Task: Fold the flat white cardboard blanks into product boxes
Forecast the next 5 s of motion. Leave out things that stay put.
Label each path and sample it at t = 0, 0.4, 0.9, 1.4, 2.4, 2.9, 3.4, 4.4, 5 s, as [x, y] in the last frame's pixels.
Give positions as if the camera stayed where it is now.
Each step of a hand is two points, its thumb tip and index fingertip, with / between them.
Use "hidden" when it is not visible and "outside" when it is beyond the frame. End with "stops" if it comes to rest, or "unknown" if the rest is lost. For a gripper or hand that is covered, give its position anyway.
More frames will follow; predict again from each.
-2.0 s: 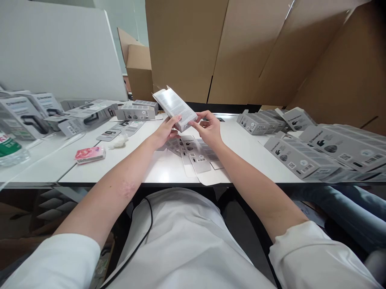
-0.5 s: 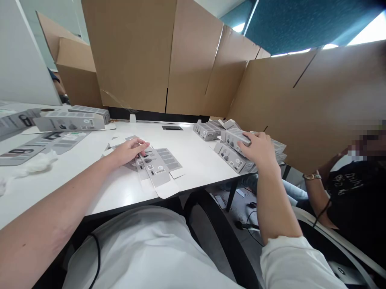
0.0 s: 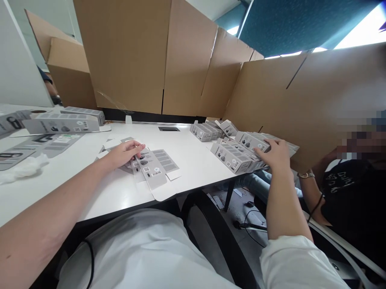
printed box blank with green label: [151, 167] [151, 167] [151, 167] [151, 167] [145, 163] [142, 164] [136, 150] [138, 132] [117, 124]
stack of flat box blanks: hidden hidden hidden hidden [139, 166] [133, 173] [132, 169] stops
left hand: [150, 147]/[142, 151] [150, 147]/[143, 151] [150, 146]/[144, 151] [148, 151]/[142, 151] [143, 154]/[130, 150] [144, 159]/[132, 156] [132, 134]/[127, 142] [127, 125]/[120, 128] [106, 122]/[98, 128]
right hand: [255, 148]/[262, 141] [261, 147]/[262, 140] [255, 144]/[262, 137] [150, 127]/[153, 116] [142, 161]/[146, 146] [142, 161]/[144, 145] [139, 141]/[150, 121] unknown

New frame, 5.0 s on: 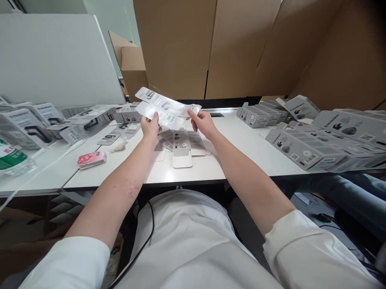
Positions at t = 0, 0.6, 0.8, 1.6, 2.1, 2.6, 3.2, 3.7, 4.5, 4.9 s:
printed box blank with green label: [168, 110] [172, 110] [171, 113] [175, 121] [168, 114] [158, 107] [179, 120] [182, 121] [181, 116] [182, 115]
left hand: [159, 110]/[153, 115] [164, 105]/[159, 114] [161, 98]/[166, 111] unknown
right hand: [182, 106]/[189, 119] [175, 128]/[179, 114] [176, 126]/[182, 112] [176, 127]/[171, 118] [177, 126]/[174, 117] [203, 107]/[203, 107] [187, 114]/[191, 117] [179, 118]/[184, 122] [176, 124]/[180, 125] [177, 125]/[181, 124]

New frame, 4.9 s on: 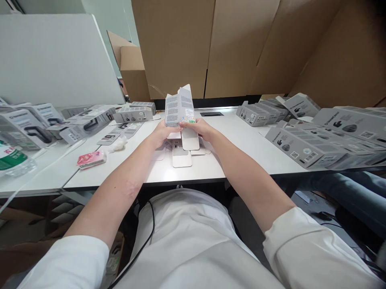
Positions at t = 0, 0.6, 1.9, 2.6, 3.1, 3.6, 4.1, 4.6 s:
printed box blank with green label: [181, 114] [181, 113] [177, 115] [183, 130] [186, 133] [186, 133] [186, 131] [184, 129]
left hand: [185, 131]/[179, 120] [183, 128]/[178, 121] [182, 126]/[176, 120] [186, 133]/[182, 126] [188, 139]/[185, 131] [188, 137]/[184, 130] [188, 138]/[185, 130] [186, 134]/[183, 126]
right hand: [176, 124]/[180, 123] [177, 125]/[181, 120] [175, 132]/[179, 126] [181, 110]/[183, 116] [184, 114]/[188, 116] [183, 113]/[187, 116] [183, 118]/[186, 115] [181, 117]/[184, 118]

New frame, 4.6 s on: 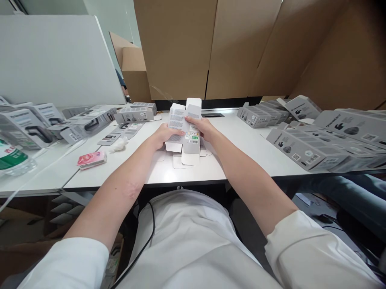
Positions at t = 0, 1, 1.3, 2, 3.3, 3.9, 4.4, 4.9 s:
printed box blank with green label: [185, 130] [185, 133] [185, 133] [183, 133] [176, 121] [173, 122] stops
left hand: [187, 135]/[184, 127] [187, 129]/[182, 127] [186, 130]/[182, 127] [182, 130]/[179, 126] [173, 123]/[171, 120] stops
right hand: [182, 118]/[185, 119] [181, 122]/[185, 121] [180, 124]/[184, 122] [181, 125]/[186, 125] [182, 110]/[190, 123] [176, 112]/[187, 130] [176, 115]/[183, 128] [175, 117]/[180, 127]

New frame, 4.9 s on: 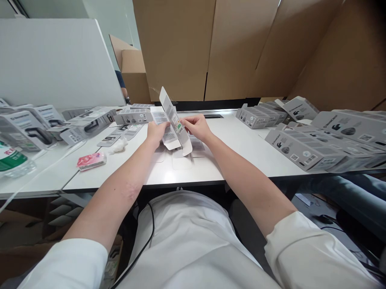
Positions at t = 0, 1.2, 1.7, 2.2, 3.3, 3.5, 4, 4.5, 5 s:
printed box blank with green label: [172, 123] [173, 120] [172, 120] [173, 121] [167, 112] [169, 112] stops
left hand: [170, 124]/[168, 121] [168, 113]/[165, 117] [162, 104]/[169, 114] unknown
right hand: [175, 118]/[179, 128] [182, 118]/[181, 120] [174, 116]/[179, 126] [176, 116]/[178, 124] [174, 127]/[179, 138] [174, 128]/[179, 138] [173, 121]/[179, 140] [171, 122]/[181, 141] [173, 124]/[180, 140]

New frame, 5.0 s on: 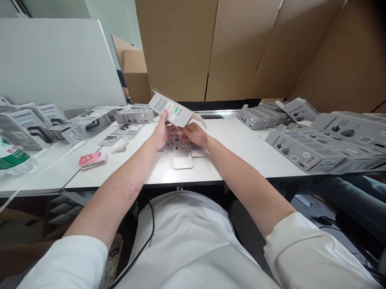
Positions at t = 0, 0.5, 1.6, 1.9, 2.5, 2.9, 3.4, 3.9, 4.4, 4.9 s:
printed box blank with green label: [171, 110] [168, 109] [171, 113] [171, 113] [171, 111] [171, 110] [170, 110] [167, 112] [165, 108] [165, 105]
left hand: [165, 105]/[176, 118] [159, 104]/[172, 115] [165, 106]/[176, 119] [165, 106]/[176, 119] [163, 105]/[175, 117] [164, 105]/[174, 118] [162, 103]/[173, 115] [157, 102]/[167, 113] [160, 103]/[160, 110] [169, 104]/[163, 111]
right hand: [174, 125]/[181, 141] [173, 120]/[180, 139] [179, 114]/[182, 129] [179, 115]/[182, 129] [174, 116]/[182, 133] [174, 117]/[183, 133] [174, 117]/[182, 131] [184, 114]/[189, 120] [179, 121]/[182, 120] [182, 113]/[190, 124]

